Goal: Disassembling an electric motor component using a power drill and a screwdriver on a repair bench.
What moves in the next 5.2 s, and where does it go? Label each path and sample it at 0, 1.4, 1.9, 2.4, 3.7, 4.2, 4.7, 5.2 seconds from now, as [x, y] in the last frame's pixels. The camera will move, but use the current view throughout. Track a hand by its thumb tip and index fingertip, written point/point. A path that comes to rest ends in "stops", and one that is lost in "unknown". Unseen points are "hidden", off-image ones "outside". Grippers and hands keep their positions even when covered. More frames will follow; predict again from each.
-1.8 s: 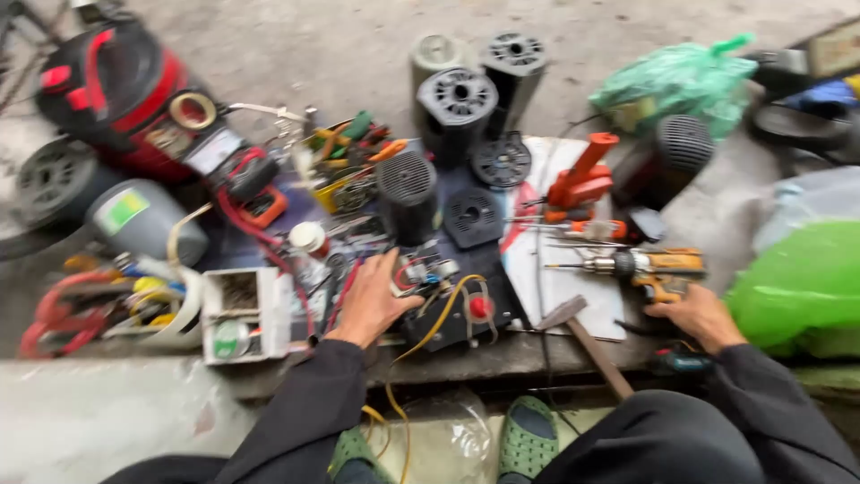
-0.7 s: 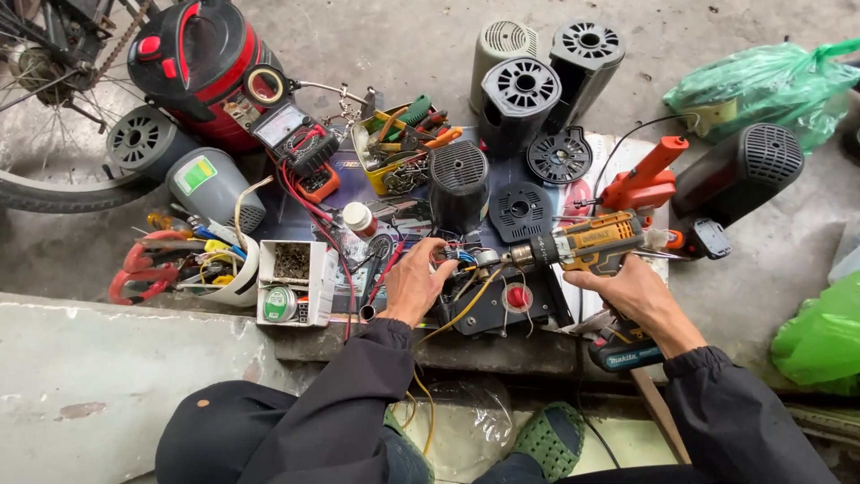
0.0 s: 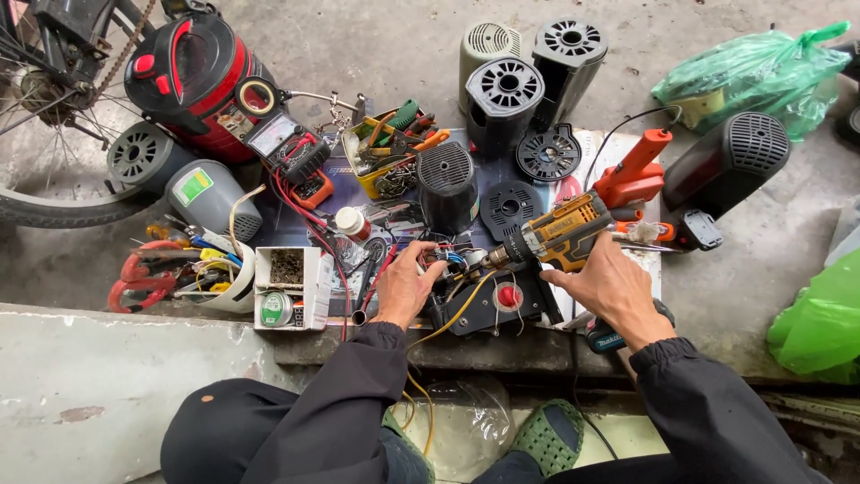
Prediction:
left hand: [445, 267]/[437, 250] [445, 273]/[434, 251] [446, 273]/[435, 251] [446, 272]/[435, 250] [455, 289]/[435, 246] stops
right hand: [542, 273]/[588, 255] [547, 257]/[593, 245] stops

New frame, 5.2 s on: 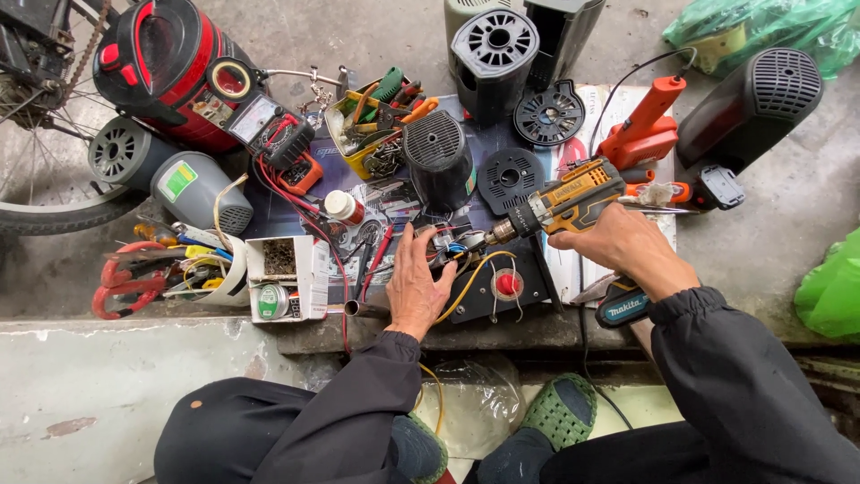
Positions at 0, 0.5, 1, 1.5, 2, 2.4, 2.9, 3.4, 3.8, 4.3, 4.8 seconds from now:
yellow and black cordless drill: [578, 199] [580, 205] [583, 204] [583, 208] [581, 211] [580, 212] [580, 212] [578, 215] [584, 212] [733, 192] [740, 187]
left hand: [454, 266]/[435, 231] [457, 268]/[438, 233] [460, 270]/[440, 234] [461, 273]/[441, 236] [463, 273]/[443, 236] [464, 273]/[444, 237] [466, 273]/[446, 238] [466, 273]/[446, 238] [466, 274]/[446, 239] [413, 255]/[396, 243] [425, 215]/[416, 252]
right hand: [547, 237]/[598, 229] [557, 242]/[606, 240] [569, 239]/[604, 238] [566, 239]/[607, 240] [563, 245]/[608, 249] [559, 242]/[605, 249] [560, 244]/[606, 252] [561, 245]/[605, 250] [555, 234]/[607, 254] [690, 215]/[736, 233] [707, 212]/[741, 219]

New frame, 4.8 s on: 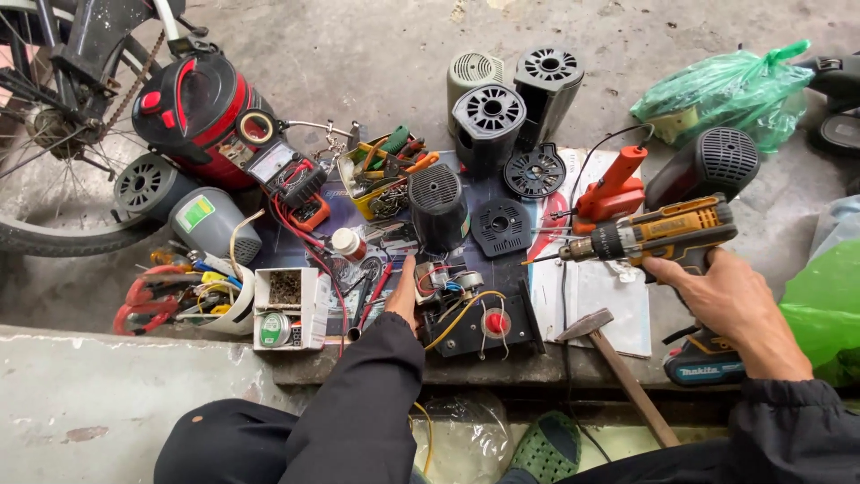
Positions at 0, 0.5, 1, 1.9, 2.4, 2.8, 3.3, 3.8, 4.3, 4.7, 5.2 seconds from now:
yellow and black cordless drill: [675, 238] [671, 232] [682, 237] [602, 278] [652, 281] [663, 272] [650, 278] [599, 284] [567, 320] [549, 324] [567, 321]
electric motor with black mounting bracket and wires: [443, 284] [442, 294] [438, 290] [421, 311] [433, 294] [438, 252] [409, 260] [412, 296] [403, 314] [416, 316] [441, 303]
left hand: [412, 253]/[403, 288] [413, 267]/[425, 277] [394, 265]/[415, 254] [391, 269]/[399, 284] [397, 268]/[413, 282] [390, 245]/[415, 246] [362, 259]/[392, 257] [364, 284]/[386, 273] [354, 294]/[349, 294] [383, 300]/[362, 321] [423, 316]/[392, 327]
right hand: [648, 258]/[679, 265] [643, 249]/[683, 275] [651, 249]/[655, 273] [561, 293]/[582, 318] [610, 283]/[624, 315] [621, 270]/[630, 303] [611, 283]/[622, 314] [571, 302]/[576, 314] [535, 330]/[542, 336] [518, 336]/[524, 339] [537, 330]/[541, 335]

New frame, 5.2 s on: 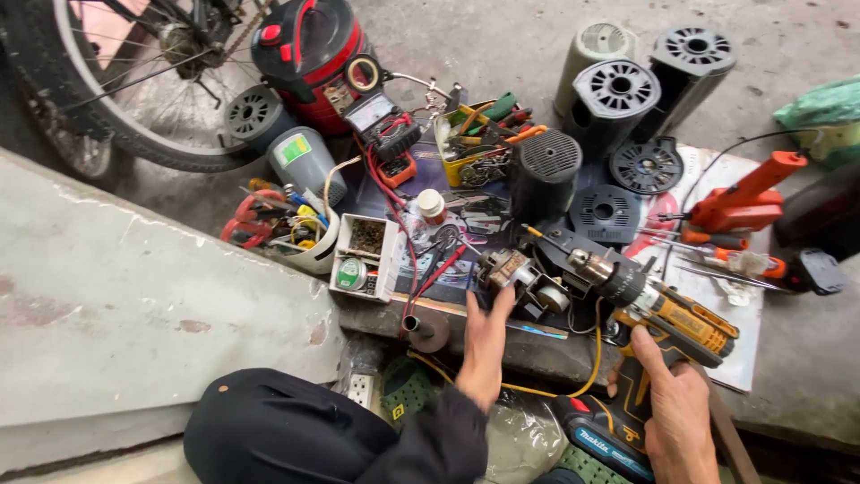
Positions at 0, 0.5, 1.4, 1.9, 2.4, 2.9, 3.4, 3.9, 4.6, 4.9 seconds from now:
yellow and black cordless drill: [672, 327] [661, 331] [629, 374] [624, 410] [624, 406] [622, 404] [621, 401] stops
metal tube with round rusty base: [426, 329] [420, 322] [413, 264] stops
left hand: [509, 289]/[464, 295] [433, 318]/[432, 325] [447, 294]/[448, 291] [504, 301]/[493, 291] [517, 303]/[524, 303] [521, 302]/[522, 300] [520, 300]/[519, 295] [518, 299]/[517, 297] [518, 299]/[518, 297] [475, 288]/[482, 285]
right hand: [634, 328]/[633, 336] [623, 331]/[617, 340] [594, 371]/[589, 383] [588, 404]/[581, 414] [589, 400]/[581, 413] [587, 398]/[576, 411] stops

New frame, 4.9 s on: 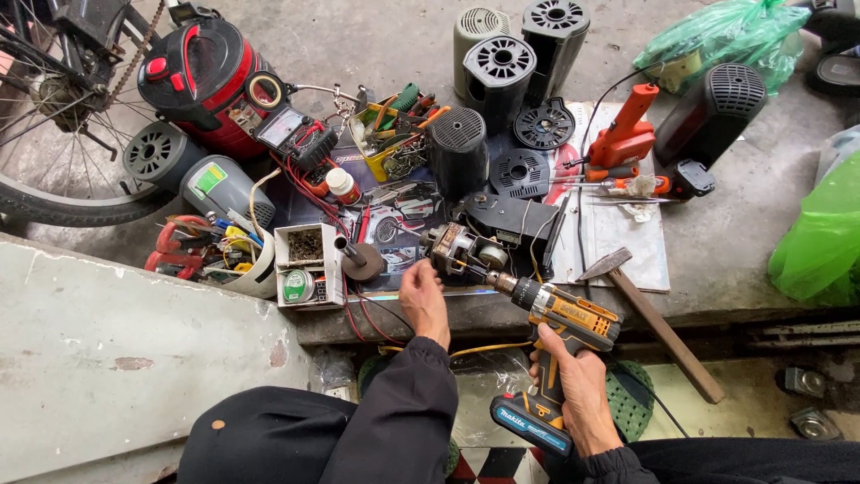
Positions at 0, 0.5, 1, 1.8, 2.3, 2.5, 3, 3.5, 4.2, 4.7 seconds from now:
left hand: [423, 267]/[429, 263] [435, 247]/[435, 248] [435, 251]/[434, 251] [435, 255]/[432, 259] [436, 254]/[431, 257] [435, 253]/[415, 253] [437, 243]/[437, 249] [437, 243]/[435, 250] [436, 242]/[431, 255] [436, 242]/[427, 256]
right hand: [543, 328]/[538, 342] [541, 326]/[538, 335] [552, 320]/[538, 314] [545, 325]/[537, 320] [543, 323]/[535, 321] [543, 322]/[536, 318] [541, 323]/[534, 312] stops

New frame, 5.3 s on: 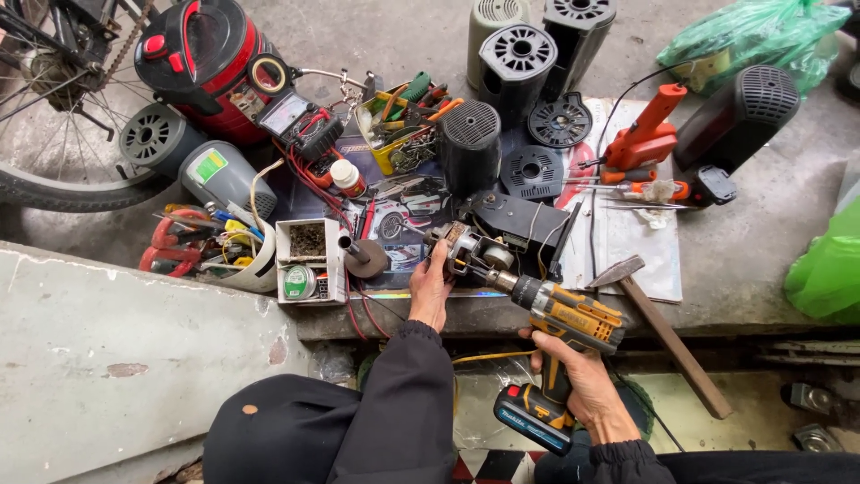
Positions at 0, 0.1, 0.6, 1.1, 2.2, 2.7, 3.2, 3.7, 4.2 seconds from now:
yellow and black cordless drill: [571, 320] [578, 322] outside [819, 253] [734, 259] stops
left hand: [442, 243]/[429, 259] [444, 242]/[453, 246] [451, 246]/[437, 260] [450, 245]/[431, 262] [417, 233]/[421, 238] [423, 225]/[431, 227] [420, 226]/[432, 226] [422, 234]/[427, 247] [442, 253]/[432, 262]
right hand: [535, 334]/[536, 322] [535, 340]/[532, 330] [848, 202]/outside [769, 257]/[770, 255] [716, 210]/[713, 185] [498, 278]/[511, 254] [490, 278]/[498, 255] [502, 281]/[511, 252] [513, 297]/[521, 274]

